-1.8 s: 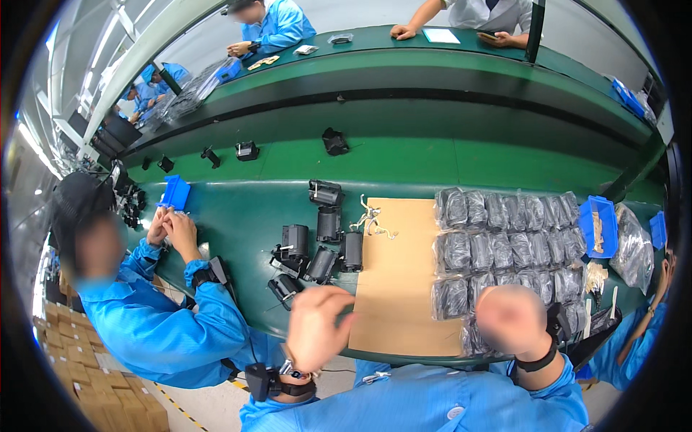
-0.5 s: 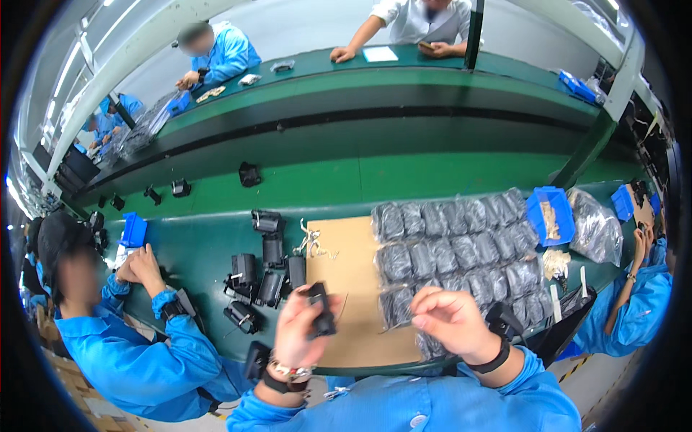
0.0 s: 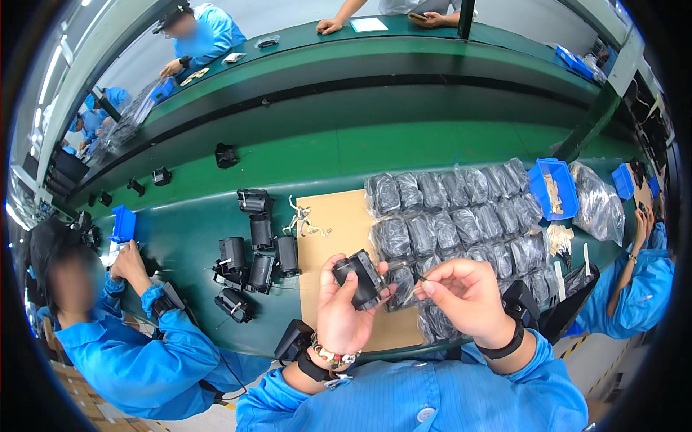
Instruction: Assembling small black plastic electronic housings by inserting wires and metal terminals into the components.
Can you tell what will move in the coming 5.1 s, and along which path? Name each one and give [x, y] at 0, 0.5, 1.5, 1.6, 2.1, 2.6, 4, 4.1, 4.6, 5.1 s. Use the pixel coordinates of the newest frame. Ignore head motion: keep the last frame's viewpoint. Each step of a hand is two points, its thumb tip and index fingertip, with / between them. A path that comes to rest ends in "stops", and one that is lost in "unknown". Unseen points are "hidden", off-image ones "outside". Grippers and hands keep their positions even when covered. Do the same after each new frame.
black plastic housing: [360, 280] [358, 281] [368, 280] [368, 280] [370, 278] [380, 297] [369, 294] [372, 292] [360, 293] [356, 298]
thin black wire with flat terminal: [419, 279] [393, 293] [393, 289] [393, 291] [393, 288] [400, 285] [368, 266] [368, 264] [358, 267] [352, 272]
left hand: [357, 275]/[347, 256] [358, 284]/[339, 261] [368, 288]/[356, 256] [368, 290]/[356, 256] [372, 292]/[349, 256] [398, 324]/[378, 279] [390, 311]/[356, 308] [393, 314]/[362, 309] [360, 298]/[363, 287] [359, 306]/[360, 297]
right hand: [425, 289]/[422, 285] [406, 290]/[406, 288] [403, 290]/[403, 288] [405, 290]/[404, 287] [406, 290]/[398, 287] [418, 290]/[414, 287] [400, 301]/[400, 288] [399, 295]/[399, 284] [392, 304]/[387, 289] [388, 296]/[382, 291]

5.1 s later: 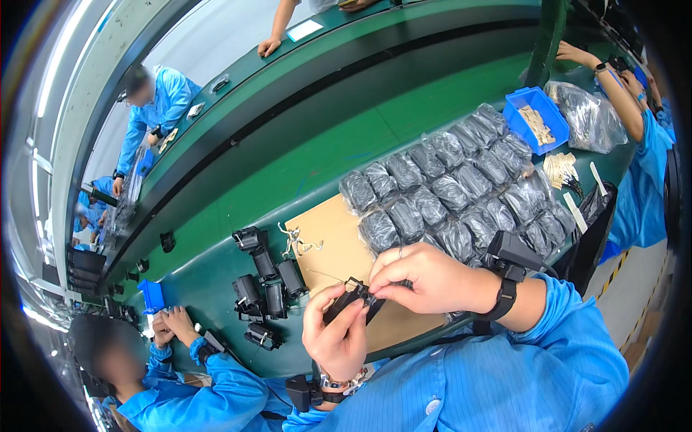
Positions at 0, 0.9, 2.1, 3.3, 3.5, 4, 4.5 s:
black plastic housing: [353, 303] [349, 310] [342, 289] [361, 283] [372, 301] [372, 288] [361, 292]
thin black wire with flat terminal: [342, 281] [337, 287] [355, 250] hidden hidden hidden hidden
left hand: [361, 309]/[357, 301] [370, 313]/[351, 313] [389, 293]/[364, 270] [393, 294]/[372, 268] [399, 311]/[385, 274] [378, 303]/[365, 268] [371, 298]/[365, 286]
right hand: [382, 294]/[375, 290] [382, 298]/[373, 291] [380, 282]/[370, 279] [392, 279]/[387, 276] [401, 292]/[390, 286] [402, 282]/[388, 266] [391, 291]/[378, 281]

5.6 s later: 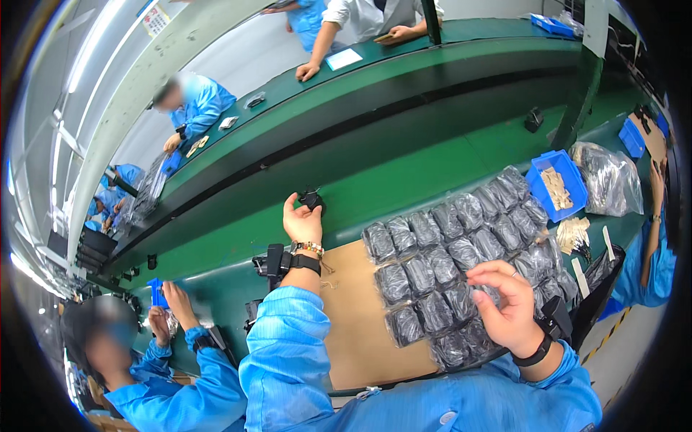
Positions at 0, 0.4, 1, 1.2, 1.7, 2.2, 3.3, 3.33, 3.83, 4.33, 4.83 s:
black plastic housing: [310, 201] [319, 206] [319, 206] [319, 206] [302, 205] [301, 205] [270, 240] stops
thin black wire with flat terminal: hidden hidden hidden hidden hidden hidden hidden hidden [576, 248] [470, 309] [390, 338]
left hand: [320, 207]/[296, 194] [312, 210]/[276, 201] [284, 300]/[271, 285] [323, 295]/[321, 283] [300, 217]/[301, 218] [313, 215]/[306, 217] [346, 338]/[341, 328] [352, 339]/[347, 330] [326, 317]/[326, 306] [330, 280]/[327, 279] [380, 337]/[391, 337]
right hand: [475, 294]/[473, 282] [507, 274]/[505, 258] [596, 241]/[596, 228] [588, 243]/[588, 230] [591, 255]/[590, 247] [577, 241]/[574, 234] [562, 253]/[561, 248] [558, 254]/[557, 249] [576, 254]/[576, 250] [479, 309]/[476, 303] [409, 343]/[399, 339]

